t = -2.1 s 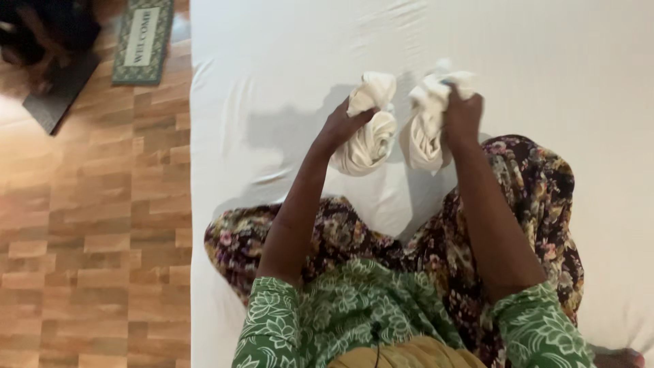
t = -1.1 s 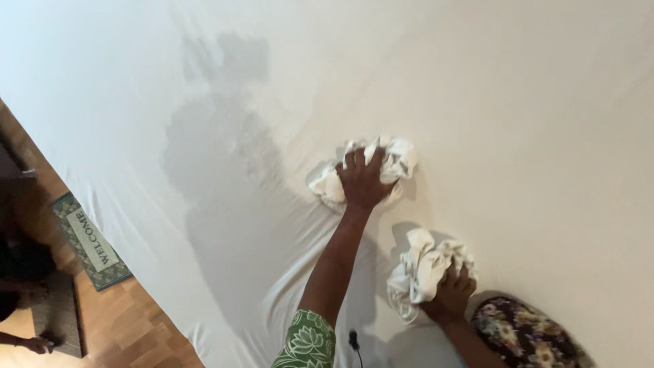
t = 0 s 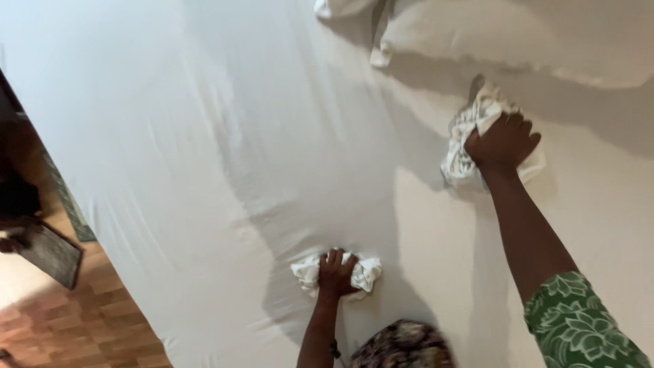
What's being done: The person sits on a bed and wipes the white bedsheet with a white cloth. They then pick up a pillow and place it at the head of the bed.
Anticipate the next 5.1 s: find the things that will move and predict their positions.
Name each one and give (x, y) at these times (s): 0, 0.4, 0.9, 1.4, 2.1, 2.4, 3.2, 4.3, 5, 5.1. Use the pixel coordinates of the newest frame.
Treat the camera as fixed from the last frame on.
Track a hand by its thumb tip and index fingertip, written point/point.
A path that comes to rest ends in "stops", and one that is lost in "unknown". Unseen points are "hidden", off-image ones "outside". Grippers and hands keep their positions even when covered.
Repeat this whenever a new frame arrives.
crumpled white cloth: (336, 274) (408, 168) (452, 171) (454, 203) (434, 233) (426, 232) (401, 271) outside stops
bunched white cloth: (488, 141) (481, 158) (497, 214) (523, 232) (502, 234) (465, 235) (470, 227) hidden hidden hidden
white pillow with flanged striped case: (345, 6) (345, 6) (345, 6) (345, 6) (345, 6) (345, 6) outside (494, 95) (539, 63) (597, 39)
left hand: (367, 282)/(353, 258) (436, 185)/(412, 162) (487, 185)/(476, 153) (470, 214)/(471, 186) (453, 235)/(448, 214) (424, 214)/(420, 195) (455, 194)/(412, 169) (498, 286)/(501, 220) outside outside
right hand: (477, 131)/(504, 119) (480, 146)/(489, 130) (481, 176)/(489, 161) (496, 194)/(496, 176) (480, 198)/(475, 178) (465, 218)/(465, 197) outside outside/(610, 359) outside outside

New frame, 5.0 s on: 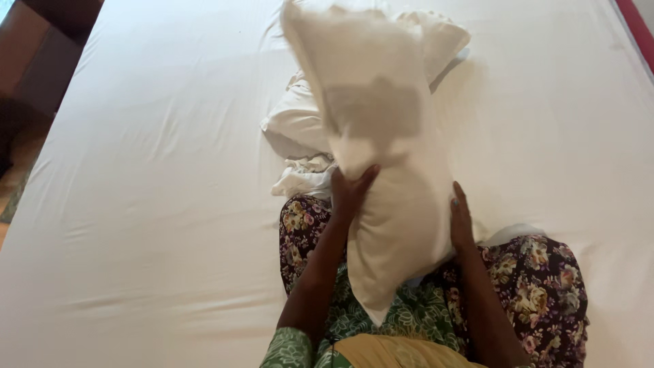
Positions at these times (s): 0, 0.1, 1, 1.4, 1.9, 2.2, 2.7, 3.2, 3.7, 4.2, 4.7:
white pillow with flanged striped case: (380, 153) (393, 138) (406, 214) (389, 199) (378, 195) (391, 199) (386, 200) (383, 198) (389, 190) (383, 177) (457, 171)
left hand: (376, 167)/(365, 156) (386, 154)/(374, 139) (397, 239)/(409, 223) (419, 258)/(415, 259) (408, 264)/(397, 253) (415, 270)/(409, 263) (405, 286)/(409, 281) (399, 287)/(402, 283) (364, 248)/(369, 239) (359, 221)/(338, 208) (414, 287)/(419, 255)
right hand: (447, 196)/(450, 182) (439, 194)/(441, 182) (532, 278)/(550, 272) (433, 247)/(440, 230) (479, 213)/(476, 218) (478, 213)/(476, 222) (492, 221)/(489, 228) (475, 213)/(497, 205) (467, 219)/(481, 204) (381, 244)/(406, 207) (541, 200)/(535, 195)

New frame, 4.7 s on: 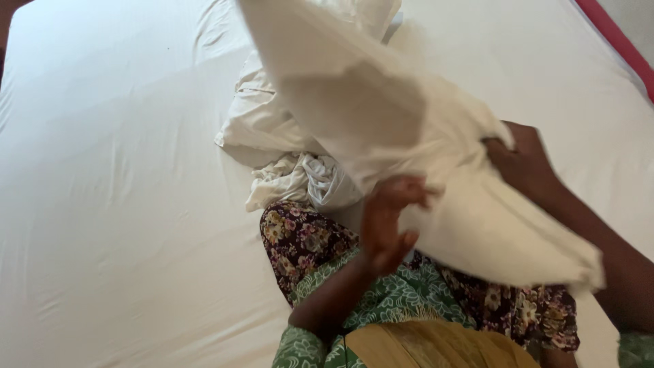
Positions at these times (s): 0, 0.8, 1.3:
white pillow with flanged striped case: (414, 148) (399, 165) (399, 163)
left hand: (414, 229)/(409, 200) (355, 199)/(335, 202) (334, 137)/(295, 143)
right hand: (485, 139)/(480, 137) (518, 196)/(524, 204) (451, 236)/(452, 246)

